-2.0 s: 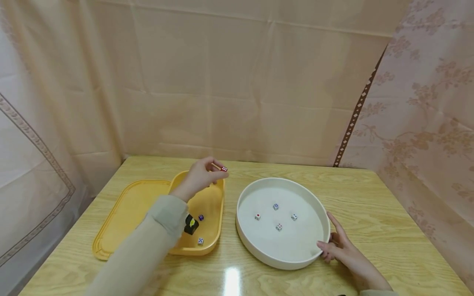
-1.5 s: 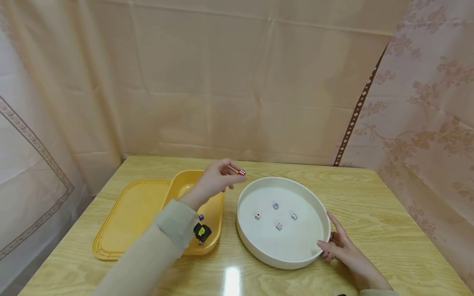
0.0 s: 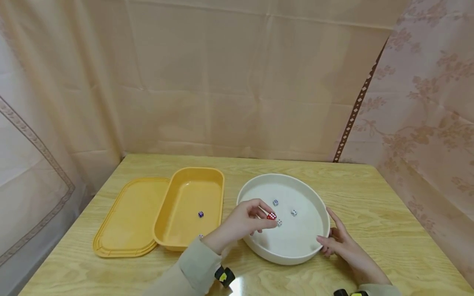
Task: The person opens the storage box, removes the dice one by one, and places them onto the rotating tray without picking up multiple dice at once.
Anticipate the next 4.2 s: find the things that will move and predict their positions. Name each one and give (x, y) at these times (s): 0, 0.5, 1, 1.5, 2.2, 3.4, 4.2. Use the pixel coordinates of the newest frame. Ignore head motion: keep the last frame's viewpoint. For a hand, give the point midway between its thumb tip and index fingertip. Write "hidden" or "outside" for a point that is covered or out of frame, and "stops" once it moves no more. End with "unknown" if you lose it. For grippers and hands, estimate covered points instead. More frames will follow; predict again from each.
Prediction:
red die: (272, 216) (280, 227) (284, 243) (282, 245) stops
left hand: (276, 219) (283, 231) (286, 248) (283, 249) (281, 248) (286, 240) (288, 223)

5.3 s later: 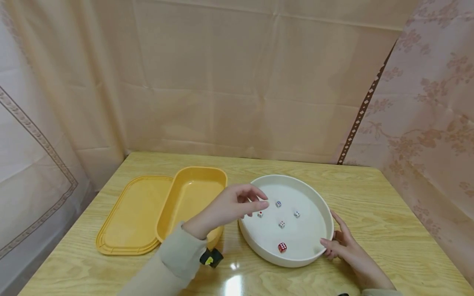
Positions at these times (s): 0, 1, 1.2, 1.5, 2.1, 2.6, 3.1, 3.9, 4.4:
left hand: (268, 203) (230, 189) (225, 190) (218, 189) (214, 197) (213, 202) (210, 205) (209, 213) (208, 216)

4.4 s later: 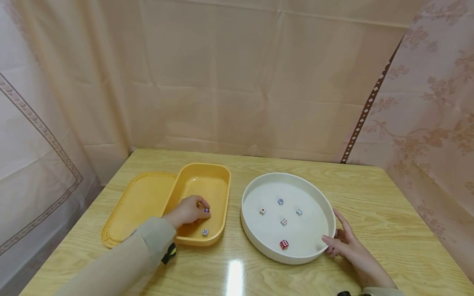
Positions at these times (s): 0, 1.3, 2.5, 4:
blue die: (207, 210) hidden (214, 179) (249, 170)
left hand: (210, 213) (214, 198) (217, 181) (252, 172)

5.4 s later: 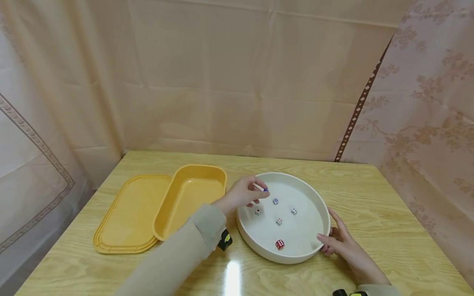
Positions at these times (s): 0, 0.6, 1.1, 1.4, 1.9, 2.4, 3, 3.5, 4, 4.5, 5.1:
blue die: (266, 190) (269, 202) (268, 209) (268, 213) (267, 216) (267, 217) (266, 218) (268, 225) stops
left hand: (269, 192) (271, 204) (270, 212) (269, 216) (267, 219) (267, 220) (267, 221) (269, 220) (271, 203) (262, 190) (237, 187)

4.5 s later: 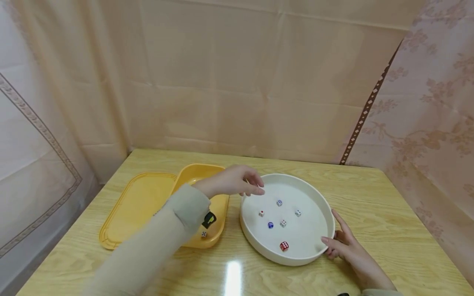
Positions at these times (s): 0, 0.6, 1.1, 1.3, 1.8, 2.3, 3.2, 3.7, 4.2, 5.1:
white die with blue pips: (204, 234) (204, 234) (204, 234) (204, 234) (204, 234) (204, 234) (203, 240) (206, 238) (213, 229) (218, 197)
left hand: (265, 191) (240, 187) (224, 206) (219, 213) (216, 219) (210, 226) (205, 241) (205, 241) (212, 233) (219, 200)

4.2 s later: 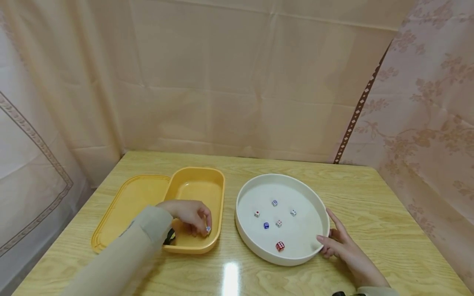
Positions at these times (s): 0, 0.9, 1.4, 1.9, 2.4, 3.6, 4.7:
white die with blue pips: (208, 229) (214, 197) (221, 190) (233, 186) (250, 176) (261, 183) (263, 192)
left hand: (207, 233) (214, 200) (221, 193) (235, 189) (251, 179) (263, 186) (264, 197)

